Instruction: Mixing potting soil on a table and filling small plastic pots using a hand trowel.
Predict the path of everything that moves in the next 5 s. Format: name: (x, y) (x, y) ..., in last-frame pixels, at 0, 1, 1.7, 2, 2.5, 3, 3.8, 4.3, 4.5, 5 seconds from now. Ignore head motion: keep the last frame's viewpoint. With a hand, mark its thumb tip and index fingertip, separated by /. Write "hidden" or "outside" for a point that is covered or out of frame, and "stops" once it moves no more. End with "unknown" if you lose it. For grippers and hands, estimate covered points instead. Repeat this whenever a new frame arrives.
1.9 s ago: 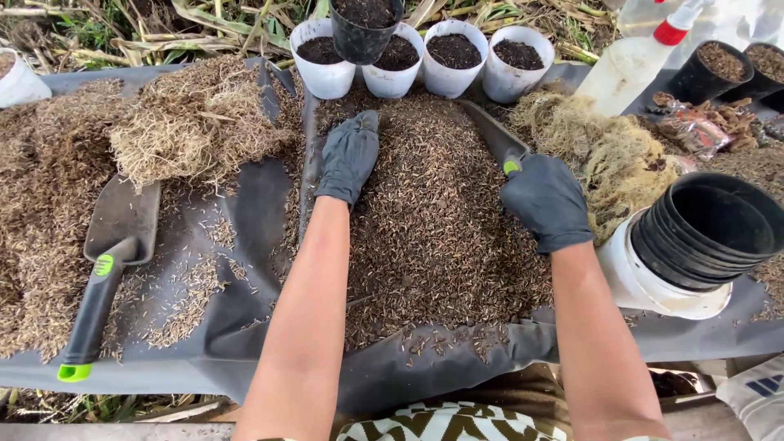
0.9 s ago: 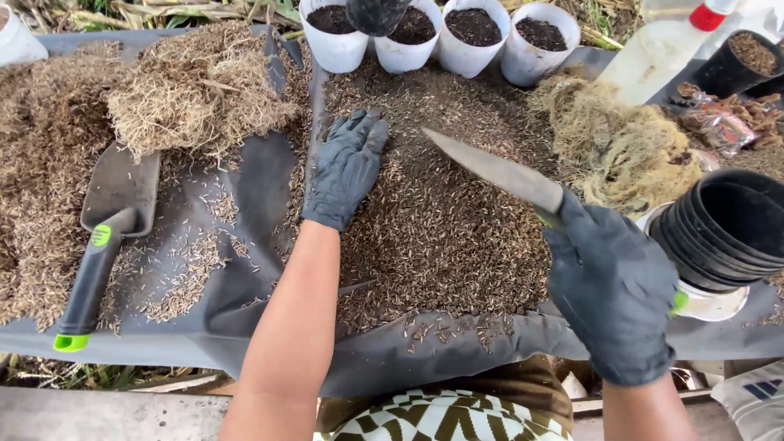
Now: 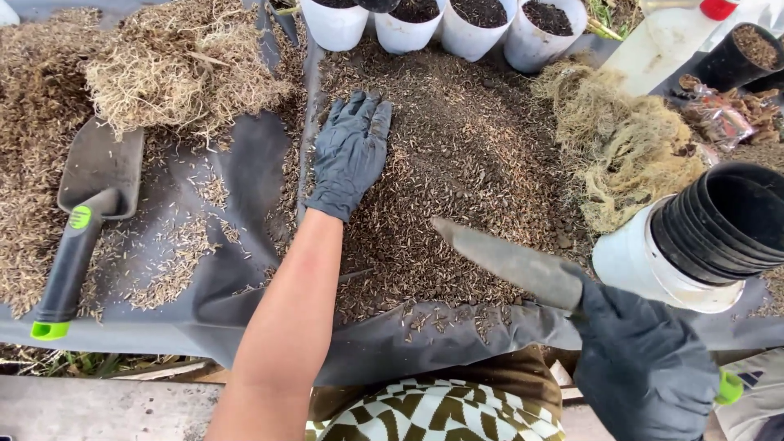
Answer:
hand trowel with grey and green handle: (545, 277) (609, 270) (617, 293) (569, 276) (542, 205) (562, 172) (545, 123) (528, 110) (533, 145) (577, 154)
left hand: (385, 110)/(385, 97) (397, 113)/(384, 89) (403, 116)/(383, 93) (407, 114)/(386, 91) (399, 109)/(384, 91) (397, 108)/(379, 95) (366, 130)/(373, 95) (400, 121)/(384, 97) (394, 123)/(382, 96) (390, 126)/(377, 101)
right hand: (587, 317)/(585, 272) (619, 316)/(654, 294) (653, 320)/(629, 361) (577, 341)/(577, 314) (518, 241)/(528, 230) (532, 224)/(554, 228) (525, 184)/(542, 172) (527, 151)/(547, 143) (521, 190)/(526, 185) (570, 209)/(587, 200)

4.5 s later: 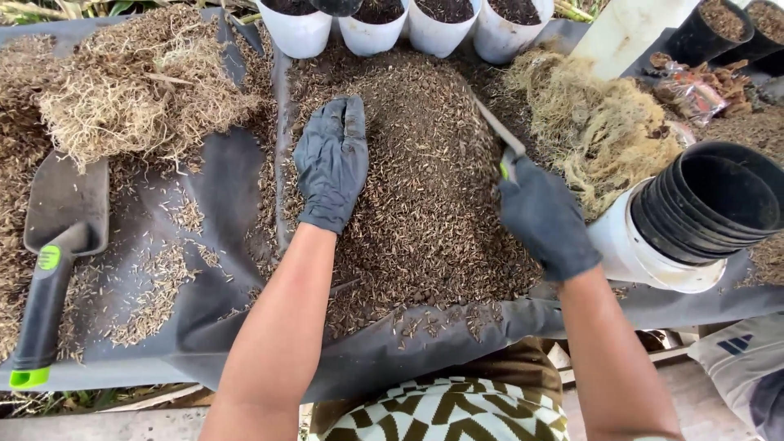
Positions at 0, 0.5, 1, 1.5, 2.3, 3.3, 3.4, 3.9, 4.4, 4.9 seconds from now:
hand trowel with grey and green handle: (506, 141) (551, 144) (533, 136) (515, 171) (529, 155) (517, 216) (525, 259) (539, 337) (480, 277) (472, 237)
left hand: (364, 129)/(350, 102) (362, 132)/(346, 107) (371, 139)/(352, 107) (366, 128)/(346, 103) (369, 136)/(344, 98) (317, 115)/(313, 81) (305, 116)/(309, 66) (315, 139)/(314, 98) (317, 135)/(314, 97) (302, 94)/(308, 78)
right hand: (497, 187)/(503, 180) (549, 200)/(566, 189) (525, 189)/(544, 183) (502, 200)/(497, 212) (483, 201)/(500, 190) (548, 262)/(553, 222) (571, 307)/(558, 245) (609, 336)/(571, 321) (480, 277)/(527, 283) (511, 248)/(520, 244)

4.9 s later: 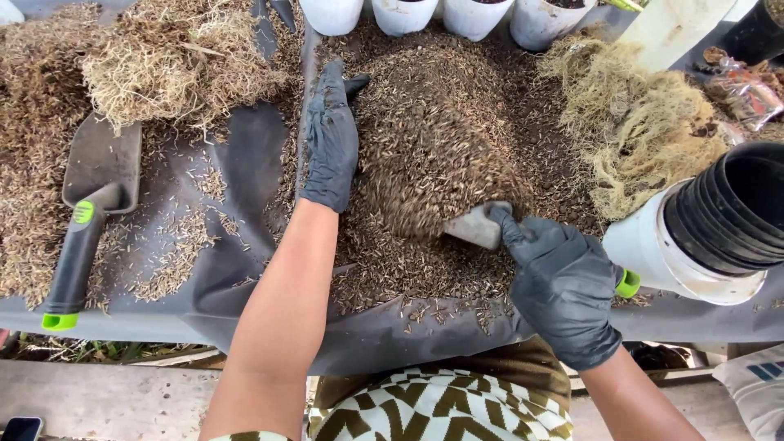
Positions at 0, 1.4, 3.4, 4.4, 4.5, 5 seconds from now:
hand trowel with grey and green handle: (490, 227) (546, 111) (533, 79) (502, 66) (487, 63) (492, 74)
pile of potting soil mixed with rice husks: (435, 165) (445, 186) (441, 185) (430, 191) (426, 189) (432, 184)
left hand: (329, 69)/(336, 55) (370, 81)/(336, 43) (366, 65)/(345, 31) (396, 62)/(392, 39) (396, 74)/(392, 49) (369, 76)/(375, 51)
right hand: (529, 240)/(539, 237) (571, 152)/(568, 158) (527, 124)/(543, 110) (508, 100)/(525, 90) (493, 100)/(508, 95) (505, 100)/(500, 110)

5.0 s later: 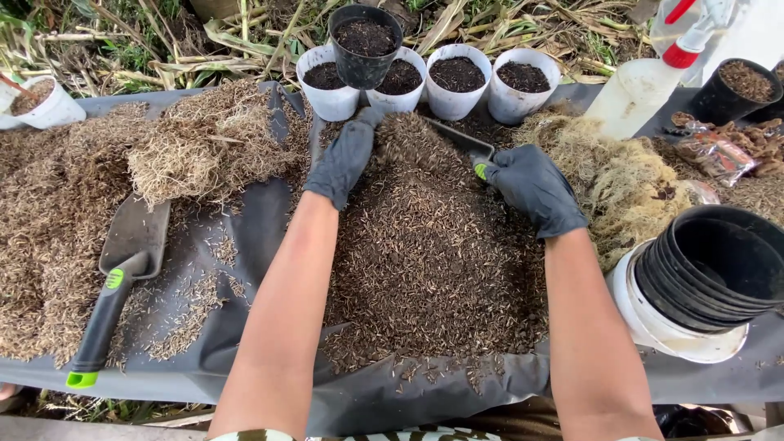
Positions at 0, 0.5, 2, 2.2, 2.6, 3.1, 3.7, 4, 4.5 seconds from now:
hand trowel with grey and green handle: (473, 149) (514, 146) (468, 143) (451, 145) (478, 137) (452, 203) (457, 258) (454, 228) (453, 393)
pile of potting soil mixed with rice husks: (429, 245) (428, 250) (422, 252) (416, 254) (430, 258) (409, 248) stops
left hand: (372, 149)/(377, 128) (336, 173)/(342, 152) (350, 142)/(331, 110) (354, 134)/(349, 110) (345, 146)/(357, 146) (301, 113)/(323, 97) (268, 141)/(329, 134) (264, 149)/(272, 122) (248, 149)/(318, 140)
right hand: (486, 172)/(483, 179) (521, 171)/(532, 153) (487, 159)/(505, 146) (465, 162)/(474, 148) (512, 157)/(512, 132) (505, 232)/(496, 225) (478, 286)/(492, 291) (474, 259)/(469, 249) (507, 434)/(496, 372)

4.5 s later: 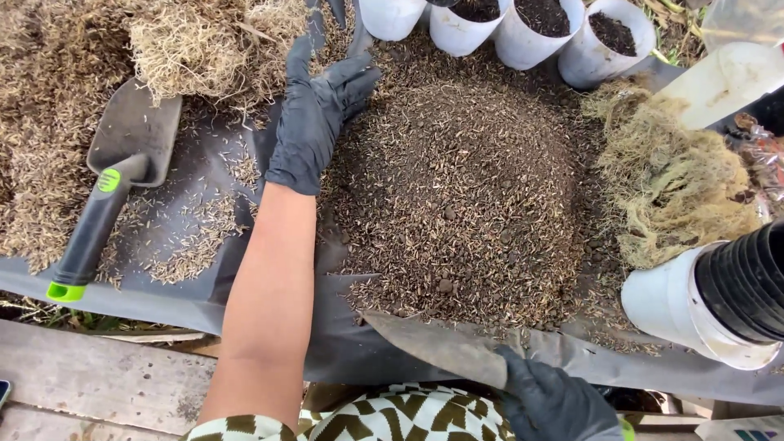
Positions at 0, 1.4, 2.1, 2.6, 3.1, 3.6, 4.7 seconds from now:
hand trowel with grey and green handle: (459, 355) (568, 362) (549, 234) (619, 255) (578, 228) (615, 172) (570, 127)
pile of potting soil mixed with rice husks: (456, 198) (473, 203) (484, 204) (481, 210) (480, 206) (481, 204) (469, 200)
left hand: (296, 45)/(374, 56) (423, 254)/(350, 148) (516, 132)/(456, 68) (428, 158)/(369, 109) (443, 149)/(417, 106) (443, 66)/(422, 36) (459, 87)/(458, 46)
right hand: (505, 400)/(512, 343) (622, 391)/(613, 347) (579, 259)/(574, 250) (604, 319)/(627, 298) (545, 263)/(557, 249) (583, 227)/(613, 213) (565, 193)/(572, 154)

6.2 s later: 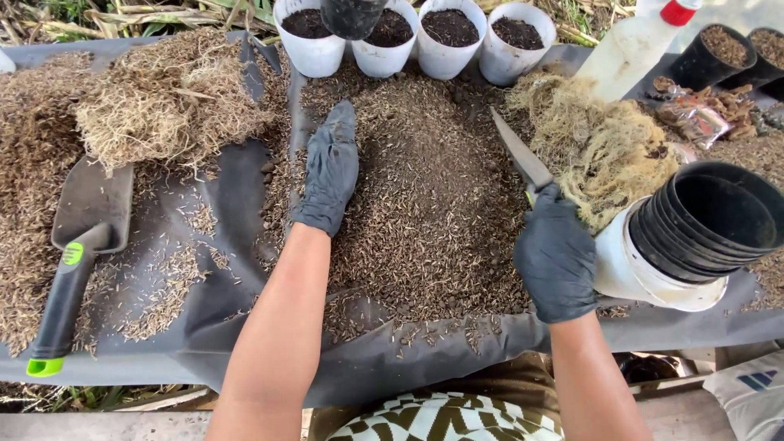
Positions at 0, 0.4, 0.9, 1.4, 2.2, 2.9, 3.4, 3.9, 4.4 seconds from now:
hand trowel with grey and green handle: (527, 165) (501, 174) (565, 241) (539, 262) (468, 162) (450, 209) (470, 211) (509, 363) (461, 295)
left hand: (345, 146)/(343, 118) (343, 144)/(344, 112) (341, 153)/(341, 124) (343, 147)/(344, 118) (358, 127)/(346, 110) (334, 128)/(337, 100) (317, 108)/(339, 101) (323, 101)/(296, 75) (318, 112)/(302, 89)
right hand: (560, 217)/(571, 210) (496, 231)/(509, 215) (588, 315)/(584, 310) (527, 322)/(539, 295) (464, 230)/(490, 182) (477, 277)/(470, 259) (498, 284)/(481, 259) (590, 408)/(554, 366) (499, 310)/(517, 299)

